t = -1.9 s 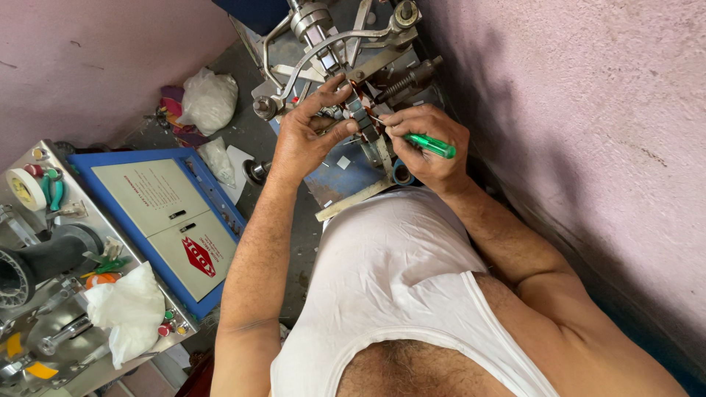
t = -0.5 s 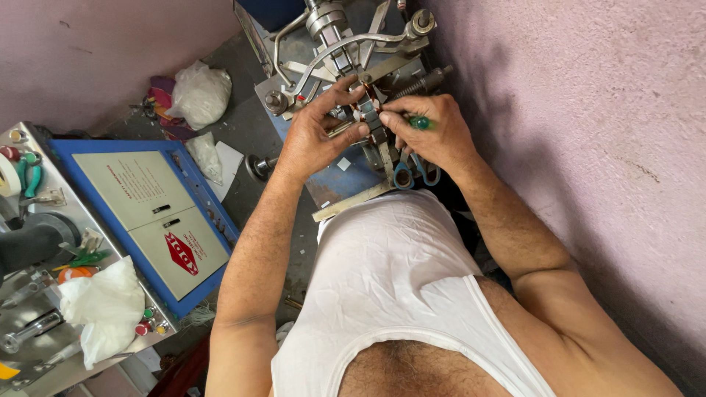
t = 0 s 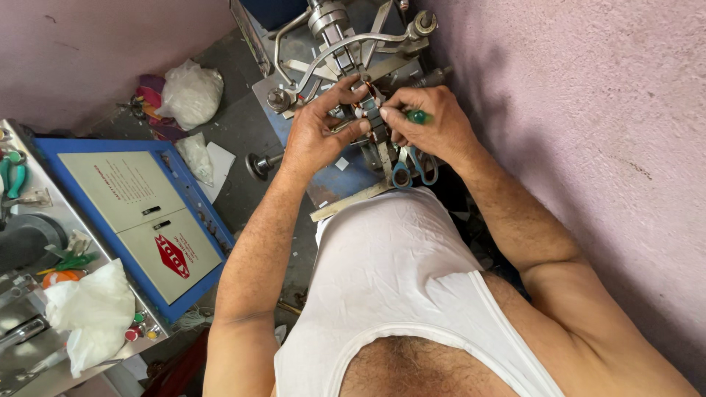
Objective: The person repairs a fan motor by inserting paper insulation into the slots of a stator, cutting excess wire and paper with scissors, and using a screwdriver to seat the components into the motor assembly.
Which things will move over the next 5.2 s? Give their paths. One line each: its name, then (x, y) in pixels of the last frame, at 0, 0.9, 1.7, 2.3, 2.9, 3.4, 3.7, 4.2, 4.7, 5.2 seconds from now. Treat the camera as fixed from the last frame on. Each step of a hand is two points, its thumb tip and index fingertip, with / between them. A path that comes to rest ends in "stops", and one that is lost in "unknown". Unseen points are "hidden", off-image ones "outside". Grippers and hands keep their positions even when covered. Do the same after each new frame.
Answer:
green-handled screwdriver: (413, 115) (444, 121) (437, 111) (437, 103) (401, 76) (359, 67) (361, 65) (375, 68) (412, 80) (387, 55)
copper-wound motor stator: (372, 112) (363, 125) (368, 122) (367, 120) (366, 119) (361, 118) (358, 119) stops
left hand: (368, 126)/(364, 94) (375, 151)/(349, 80) (364, 125)/(353, 78) (357, 113)/(344, 79) (381, 151)/(359, 129) (379, 152)/(357, 131) (377, 149)/(355, 128) (377, 147)/(354, 128) (375, 144)/(351, 134) (373, 144)/(349, 133)
right hand: (384, 110)/(386, 116) (414, 131)/(406, 103) (412, 115)/(421, 104) (411, 113)/(426, 94) (383, 100)/(394, 69) (362, 98)/(350, 60) (360, 96)/(350, 62) (366, 98)/(367, 63) (386, 99)/(396, 76) (371, 87)/(376, 47)

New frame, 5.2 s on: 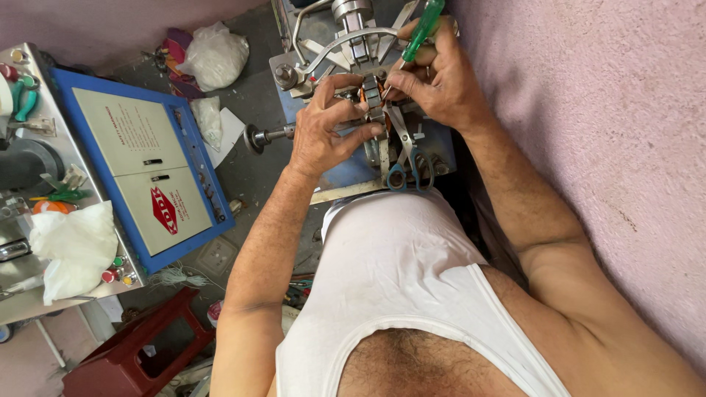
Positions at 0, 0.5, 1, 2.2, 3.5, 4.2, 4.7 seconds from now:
green-handled screwdriver: (414, 46) (421, 52) (432, 61) (415, 132) (325, 156) stops
blue-handled scissors: (406, 149) (406, 149) (406, 149) (406, 149) (420, 149) (357, 179) (337, 183)
copper-wound motor stator: (373, 99) (371, 94) (373, 93) (359, 108) stops
small white insulation paper piece: hidden hidden hidden hidden (314, 158) (316, 132) (307, 133)
left hand: (382, 132)/(360, 116) (381, 130)/(359, 117) (381, 134)/(361, 116) (359, 139)/(348, 130) (312, 159)/(309, 156) (308, 137)/(308, 123) (302, 134)/(299, 124)
right hand: (392, 73)/(406, 34) (396, 77)/(406, 55) (402, 83)/(413, 62) (399, 149)/(402, 131) (419, 169)/(435, 143) (365, 228)/(365, 158) (346, 227)/(344, 158)

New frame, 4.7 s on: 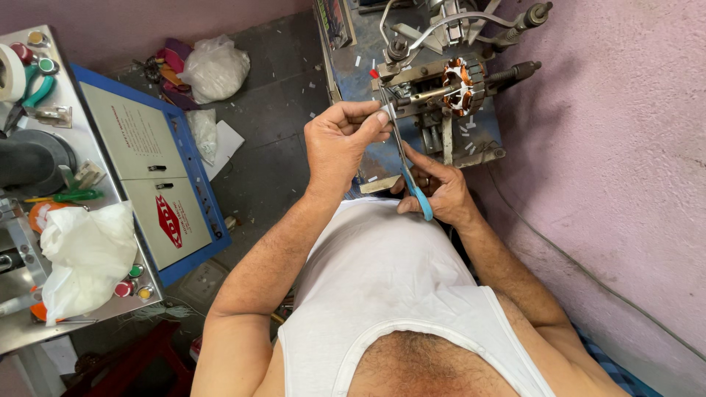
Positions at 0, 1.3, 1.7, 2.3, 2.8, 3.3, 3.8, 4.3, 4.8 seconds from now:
blue-handled scissors: (405, 165) (446, 152) (453, 142) stops
copper-wound motor stator: (463, 86) (463, 86) (463, 86) (463, 86) (462, 83) (458, 85) (452, 86) stops
small white insulation paper piece: (385, 114) (423, 140) (442, 151) (453, 133) (449, 96) (447, 99) (446, 105) hidden hidden
left hand: (381, 114)/(378, 105) (417, 143)/(418, 133) (436, 150)/(435, 139) (448, 140)/(449, 123) (429, 104)/(442, 72) (429, 105)/(440, 77) (429, 108)/(442, 78) (427, 112)/(440, 86) (423, 114)/(438, 88)
right hand: (399, 212)/(402, 147) (442, 172)/(446, 124) (444, 159)/(447, 140) (455, 139)/(459, 128) (451, 100)/(453, 91) (449, 103)/(451, 92) (447, 106)/(447, 100) (445, 115)/(445, 111) (446, 117)/(444, 110)

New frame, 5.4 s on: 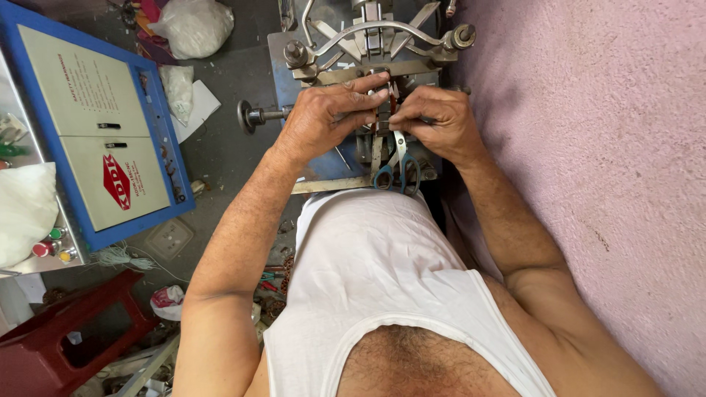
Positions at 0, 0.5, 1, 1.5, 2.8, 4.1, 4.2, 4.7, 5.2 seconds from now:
left hand: (373, 119)/(386, 94) (371, 119)/(384, 97) (373, 121)/(386, 94) (376, 122)/(385, 96) (375, 114)/(377, 68) (370, 109)/(375, 80) (368, 106)/(374, 79) (364, 99)/(369, 66) (374, 156)/(357, 63)
right hand: (393, 125)/(394, 120) (394, 121)/(394, 116) (395, 115)/(398, 109) (393, 111)/(401, 106) (390, 104)/(393, 94) (389, 93)/(390, 95) (388, 97)/(388, 96) (400, 95)/(400, 91) (395, 109)/(394, 94)

